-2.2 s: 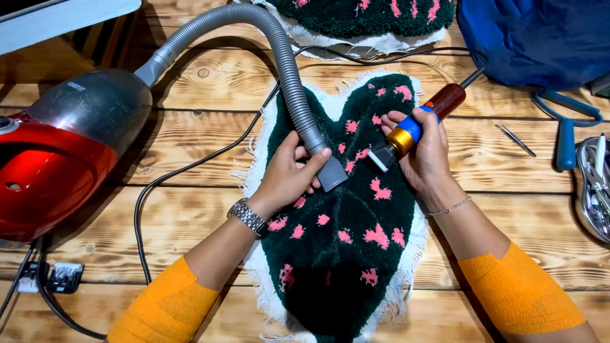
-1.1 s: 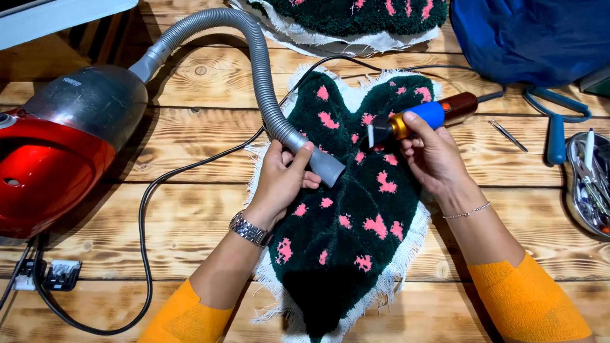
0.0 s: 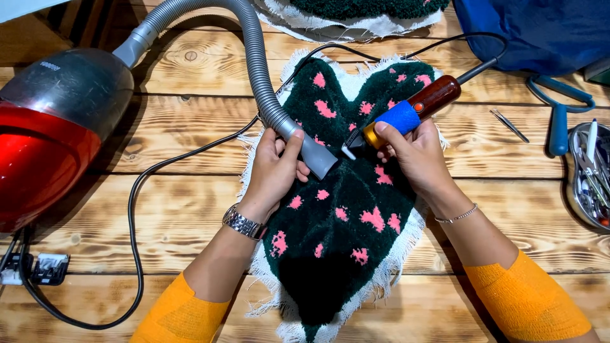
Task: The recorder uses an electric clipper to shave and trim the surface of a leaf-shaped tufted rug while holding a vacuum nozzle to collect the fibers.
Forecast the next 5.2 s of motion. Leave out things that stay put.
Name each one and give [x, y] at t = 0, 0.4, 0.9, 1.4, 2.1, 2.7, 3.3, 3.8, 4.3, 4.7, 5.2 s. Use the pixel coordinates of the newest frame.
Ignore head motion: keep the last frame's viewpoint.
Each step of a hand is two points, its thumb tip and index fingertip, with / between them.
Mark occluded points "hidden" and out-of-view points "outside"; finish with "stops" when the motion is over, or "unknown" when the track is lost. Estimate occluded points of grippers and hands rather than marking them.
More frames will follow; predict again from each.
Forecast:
gray vacuum hose with nozzle: [274, 116] [265, 134] [272, 117] stops
left hand: [300, 132]/[299, 133] [292, 147]/[288, 148] [294, 128]/[287, 132] [301, 129]/[298, 131] [299, 128]/[297, 131] [299, 129]/[296, 131] [297, 128]/[294, 132] [296, 128]/[293, 133] [298, 130]/[295, 133] [298, 130]/[296, 135] [301, 133]/[298, 137]
right hand: [380, 125]/[394, 118] [383, 118]/[396, 112] [384, 116]/[393, 116] [381, 116]/[403, 102] [382, 115]/[402, 104] [386, 114]/[404, 104] [380, 119]/[394, 110] [378, 122]/[394, 113] [387, 115]/[404, 110] [375, 122]/[393, 114] [382, 118]/[395, 120]

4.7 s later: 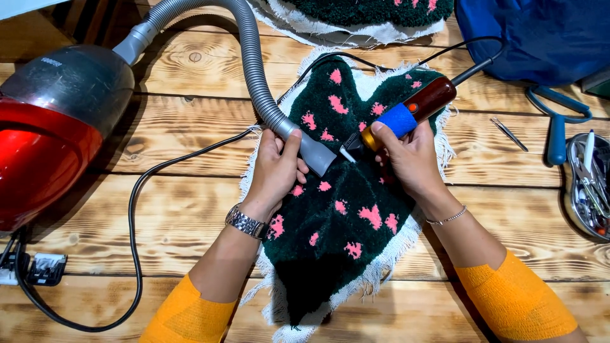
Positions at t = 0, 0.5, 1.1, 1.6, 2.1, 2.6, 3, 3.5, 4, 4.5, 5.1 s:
electric clipper with blue tape: [400, 119] [405, 117] [402, 118] [404, 110] [397, 114] [404, 114] [396, 118] [422, 112] [423, 109] [414, 104] [439, 94]
gray vacuum hose with nozzle: [274, 117] [274, 120] [271, 121] [268, 121] [268, 121] [267, 121] [267, 121] [276, 120] [293, 121] [292, 120] [311, 106]
left hand: [298, 131]/[296, 136] [301, 134]/[298, 138] [296, 134]/[292, 137] [292, 133]/[289, 133] [291, 130]/[288, 133] [290, 130]/[288, 134] [289, 129]/[287, 132] [306, 133]/[301, 132] [320, 138]/[313, 133] [319, 137]/[313, 132] [337, 126]/[328, 117]
right hand: [375, 125]/[393, 117] [382, 121]/[394, 123] [379, 126]/[395, 119] [381, 118]/[395, 112] [373, 124]/[391, 111] [380, 120]/[398, 110] [372, 125]/[388, 114] [403, 110]/[409, 115] [406, 112]/[414, 111] [389, 117]/[412, 95] [413, 101]/[442, 88]

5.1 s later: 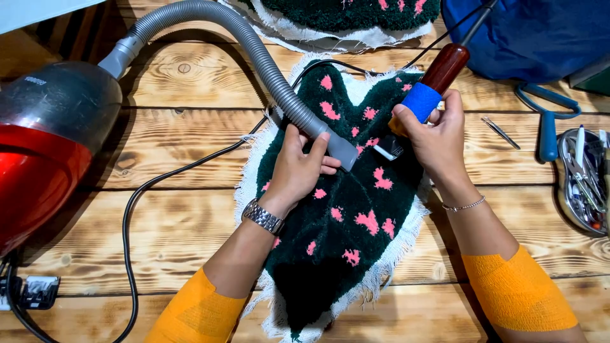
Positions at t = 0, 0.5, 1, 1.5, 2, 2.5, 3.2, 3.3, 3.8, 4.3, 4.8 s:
electric clipper with blue tape: [422, 100] [456, 94] [456, 109] [442, 115] [434, 116] [440, 113] [443, 110] [447, 109] [436, 112] [429, 109] [418, 111]
gray vacuum hose with nozzle: [299, 114] [292, 109] [309, 105] [306, 108] [309, 110] [309, 109] [315, 108] [325, 104] [318, 107] stops
left hand: [326, 134]/[317, 125] [319, 130]/[312, 124] [332, 123]/[325, 120] [327, 126]/[322, 125] [329, 126]/[325, 126] [329, 125]/[325, 126] [336, 123]/[331, 122] [346, 119]/[340, 116] [336, 120]/[332, 116] stops
right hand: [398, 107]/[425, 95] [437, 93]/[456, 89] [435, 108]/[449, 107] [413, 116]/[444, 98] [404, 118]/[435, 100] [412, 113]/[443, 95] [416, 109]/[442, 97] [421, 109]/[446, 96] [408, 112]/[435, 96] [403, 112]/[427, 94] [393, 116]/[416, 91]

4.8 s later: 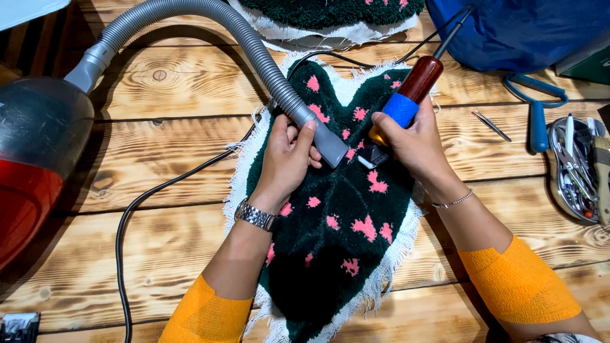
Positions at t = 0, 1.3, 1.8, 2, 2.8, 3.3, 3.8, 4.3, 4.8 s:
electric clipper with blue tape: [401, 110] [398, 106] [388, 115] [383, 118] [382, 114] [377, 120] [397, 129] [390, 132] [384, 130]
right hand: [376, 116]/[398, 89] [372, 116]/[392, 82] [362, 125]/[383, 89] [359, 129]/[378, 94] [357, 130]/[376, 86] [352, 138]/[370, 93] [366, 143]/[399, 101] [359, 150]/[383, 108] [357, 150]/[375, 109]

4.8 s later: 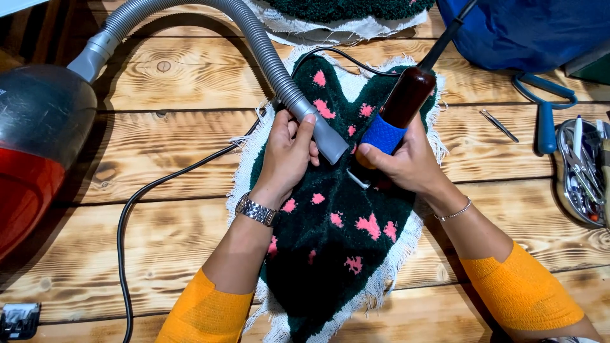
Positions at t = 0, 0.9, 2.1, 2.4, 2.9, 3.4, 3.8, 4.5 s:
electric clipper with blue tape: [391, 128] [393, 117] [445, 109] [449, 120] [442, 129] [442, 125] [436, 127] [436, 124]
gray vacuum hose with nozzle: [296, 102] [297, 102] [302, 108] [308, 110] [298, 107] stops
left hand: [312, 116]/[312, 117] [313, 116]/[312, 117] [334, 130]/[322, 114] [337, 132]/[326, 115] [325, 124]/[317, 112] [322, 123]/[314, 112] [319, 120]/[315, 112] [318, 119]/[313, 113]
right hand: [362, 148]/[382, 106] [371, 131]/[387, 97] [434, 111]/[437, 115] [430, 126]/[446, 114] [417, 139]/[444, 116] [419, 134]/[441, 115] [413, 137]/[436, 115] [414, 134]/[436, 112]

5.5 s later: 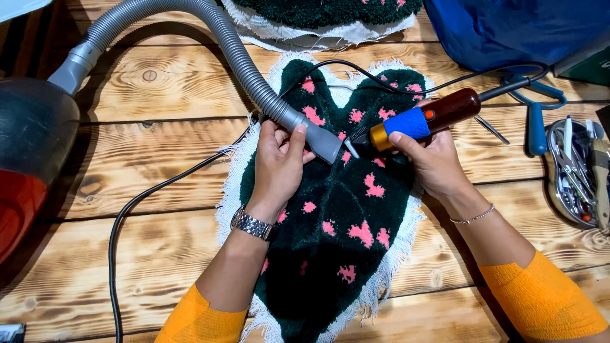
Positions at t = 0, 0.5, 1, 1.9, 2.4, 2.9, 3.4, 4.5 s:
electric clipper with blue tape: [413, 122] [416, 121] [410, 121] [405, 122] [407, 121] [400, 126] [431, 109] [457, 100]
gray vacuum hose with nozzle: [279, 111] [278, 110] [276, 111] [273, 111] [269, 112] [262, 110] [296, 117] [325, 110]
left hand: [303, 126]/[298, 117] [300, 125]/[295, 118] [299, 126]/[294, 119] [296, 125]/[290, 120] [292, 124]/[287, 119] [282, 122]/[280, 118] [321, 135]/[311, 123] [350, 131]/[337, 115]
right hand: [394, 136]/[411, 111] [399, 133]/[416, 107] [393, 135]/[403, 120] [389, 137]/[403, 111] [392, 135]/[404, 113] [383, 144]/[397, 120] [419, 114]/[424, 102] [442, 103]/[443, 105]

